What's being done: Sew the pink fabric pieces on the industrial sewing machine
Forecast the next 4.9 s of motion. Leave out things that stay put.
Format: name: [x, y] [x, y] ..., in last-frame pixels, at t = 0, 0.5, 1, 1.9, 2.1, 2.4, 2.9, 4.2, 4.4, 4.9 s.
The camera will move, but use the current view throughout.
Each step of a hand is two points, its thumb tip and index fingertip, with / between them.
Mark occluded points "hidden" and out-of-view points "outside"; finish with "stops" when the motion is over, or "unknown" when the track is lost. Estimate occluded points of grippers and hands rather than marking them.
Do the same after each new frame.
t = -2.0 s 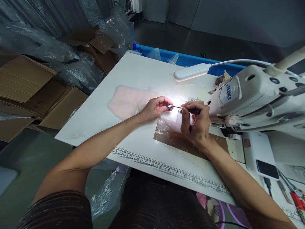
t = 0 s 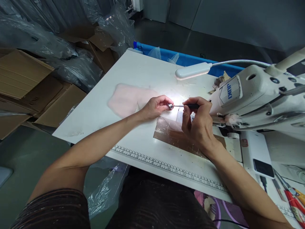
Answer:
small black-handled screwdriver: [188, 106] [187, 107] [189, 106] [200, 104] [195, 105] [190, 107] [188, 109] stops
right hand: [185, 111]/[188, 102] [184, 112]/[185, 103] [188, 111]/[191, 102] [194, 109]/[204, 99] [189, 110]/[195, 101] [185, 112]/[189, 105] [183, 114]/[187, 106] stops

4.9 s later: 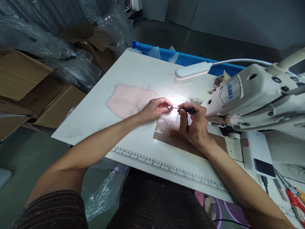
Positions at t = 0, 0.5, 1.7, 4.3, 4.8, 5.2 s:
small metal bobbin case: [170, 108] [170, 108] [169, 108] hidden [205, 153] [185, 152]
right hand: [181, 114]/[185, 107] [181, 114]/[185, 107] [180, 114]/[184, 109] outside unknown

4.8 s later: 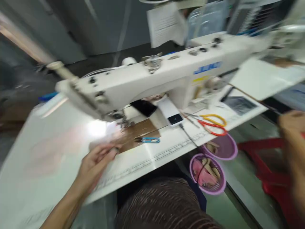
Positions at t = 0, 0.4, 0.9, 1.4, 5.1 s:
small metal bobbin case: [116, 150] [104, 162] [90, 186] [90, 184] hidden
left hand: [118, 152]/[116, 150] [106, 167]/[98, 152] [93, 190]/[66, 166] [92, 191]/[90, 178] unknown

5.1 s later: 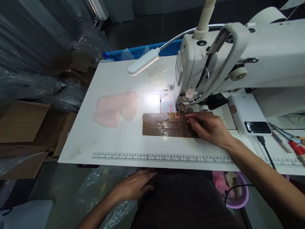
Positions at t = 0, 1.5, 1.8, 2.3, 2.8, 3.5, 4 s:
blue thread snips: [220, 139] [220, 139] [220, 139] [220, 139] [204, 134] [182, 120] [189, 121]
small sheer pink fabric piece: [156, 117] [156, 117] [156, 117] [156, 117] [162, 117] [162, 122] [164, 124]
right hand: [192, 122]/[186, 120] [167, 114]/[169, 118] [168, 118]/[169, 119] [168, 118]/[169, 121] [198, 132]/[196, 125] [179, 117]/[185, 128] [187, 121]/[194, 129]

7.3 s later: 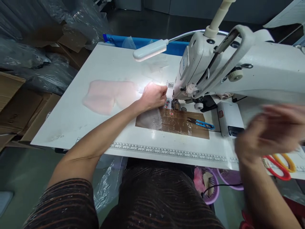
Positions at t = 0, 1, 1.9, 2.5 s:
small sheer pink fabric piece: [152, 119] [163, 116] [166, 110] [167, 111]
left hand: [161, 97]/[163, 99] [164, 115]/[166, 107] [170, 102]/[170, 102] [168, 105]/[170, 106]
right hand: [234, 115]/[233, 106] [172, 125]/[166, 122] [175, 117]/[172, 110] [176, 117]/[172, 111]

